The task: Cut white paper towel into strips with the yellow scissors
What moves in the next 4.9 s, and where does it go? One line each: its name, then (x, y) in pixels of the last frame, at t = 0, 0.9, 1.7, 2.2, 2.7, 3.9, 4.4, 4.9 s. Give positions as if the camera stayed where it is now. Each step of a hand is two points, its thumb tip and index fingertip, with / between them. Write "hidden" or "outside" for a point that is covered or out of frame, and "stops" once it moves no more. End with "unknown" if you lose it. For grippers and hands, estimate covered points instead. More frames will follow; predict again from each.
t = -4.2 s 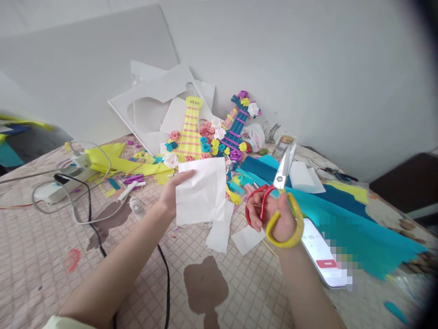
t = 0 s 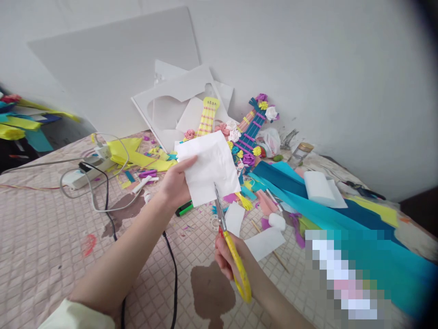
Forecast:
yellow and red scissors: (227, 238) (230, 235) hidden hidden (238, 235) (240, 235) (243, 235) (239, 235)
white paper towel: (209, 168) (219, 169) (230, 181) (233, 184) (232, 183) (235, 189) (238, 191) (230, 186)
left hand: (198, 159)/(210, 152) (202, 165)/(216, 161) (220, 175)/(230, 172) (224, 181)/(226, 184) (224, 181)/(228, 182) (225, 180)/(233, 182) (230, 183)/(239, 186) (218, 174)/(230, 173)

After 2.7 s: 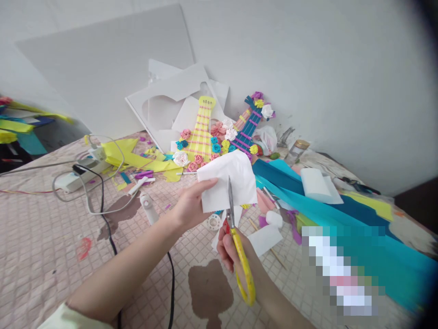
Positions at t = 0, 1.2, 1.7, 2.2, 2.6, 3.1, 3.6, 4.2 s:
white paper towel: (227, 182) (230, 188) (232, 190) (225, 185) (226, 184) (228, 189) (230, 190) (231, 191)
left hand: (219, 181)/(223, 181) (220, 179)/(228, 181) (225, 182)/(234, 185) (212, 173)/(224, 172) (212, 175)/(224, 176) (216, 177)/(226, 178) (220, 180)/(229, 183) (217, 178)/(230, 185)
right hand: (225, 231)/(222, 242) (227, 232)/(223, 242) (231, 231)/(225, 242) (227, 230)/(224, 247) (222, 233)/(223, 247) (225, 230)/(223, 246) (231, 238)/(223, 243) (240, 238)/(220, 245)

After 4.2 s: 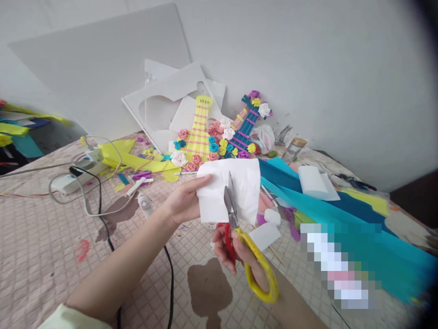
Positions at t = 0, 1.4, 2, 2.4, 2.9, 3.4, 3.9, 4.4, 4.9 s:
left hand: (214, 176)/(227, 183) (223, 191)/(233, 191) (217, 176)/(224, 182) (215, 177)/(222, 182) (216, 175)/(224, 182) (223, 183)/(233, 189) (225, 185)/(237, 190) (226, 185)/(236, 192) (221, 186)/(234, 185)
right hand: (236, 235)/(217, 243) (229, 228)/(222, 234) (226, 228)/(219, 237) (221, 230)/(222, 242) (227, 228)/(223, 246) (233, 230)/(225, 241) (232, 229)/(226, 240) (230, 227)/(226, 242) (227, 228)/(228, 245)

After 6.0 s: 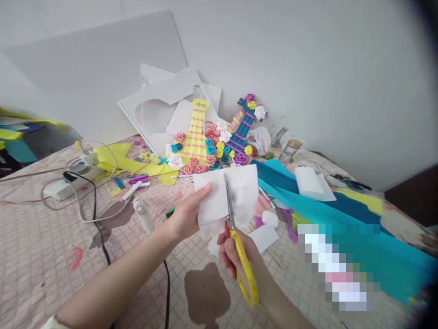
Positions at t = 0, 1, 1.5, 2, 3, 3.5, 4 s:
yellow and red scissors: (234, 234) (236, 233) (237, 233) (237, 234) (240, 236) (286, 210) (249, 218)
white paper towel: (224, 197) (224, 195) (223, 197) (222, 198) (200, 189) (217, 227) (206, 238)
left hand: (215, 186)/(228, 185) (217, 186)/(232, 183) (218, 189)/(228, 193) (220, 190)/(226, 196) (200, 172)/(210, 161) (224, 208)/(230, 209) (212, 210)/(228, 208)
right hand: (225, 233)/(219, 245) (228, 233)/(227, 249) (229, 230)/(226, 247) (232, 233)/(230, 250) (246, 229)/(229, 256) (307, 199)/(272, 222) (230, 224)/(232, 229)

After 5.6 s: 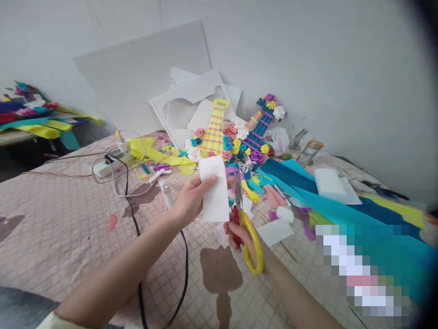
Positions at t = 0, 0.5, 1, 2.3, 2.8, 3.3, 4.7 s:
white paper towel: (214, 188) (225, 174) (227, 174) stops
left hand: (218, 177)/(227, 178) (227, 167)/(226, 177) (226, 171)/(217, 185) (228, 172)/(217, 186) (226, 170)/(216, 186) (225, 170)/(216, 185) (225, 166)/(216, 185)

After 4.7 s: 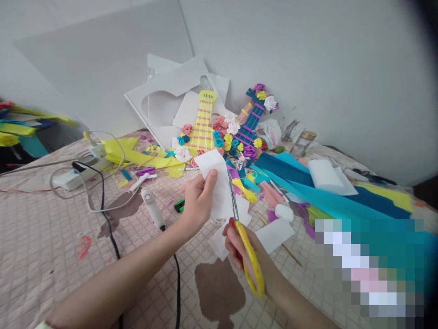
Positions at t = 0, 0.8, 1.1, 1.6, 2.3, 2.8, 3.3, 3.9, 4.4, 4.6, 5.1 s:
white paper towel: (217, 184) (217, 185) (216, 186) (215, 187) (215, 187) (215, 187) (218, 187) (224, 189) stops
left hand: (216, 170)/(206, 193) (214, 169)/(208, 192) (212, 169)/(207, 190) (210, 168)/(206, 189) (211, 169)/(207, 189) (215, 171)/(212, 186) (225, 178)/(223, 188) (234, 185)/(231, 191) (235, 188)/(229, 190) (235, 188)/(229, 192) (223, 175)/(221, 194)
right hand: (224, 227)/(229, 241) (224, 227)/(230, 240) (223, 228)/(229, 242) (223, 228)/(226, 243) (222, 230)/(228, 246) (221, 228)/(231, 250) (227, 227)/(227, 243) (234, 226)/(231, 239) (235, 222)/(232, 239) (232, 224)/(233, 239) (229, 227)/(232, 243)

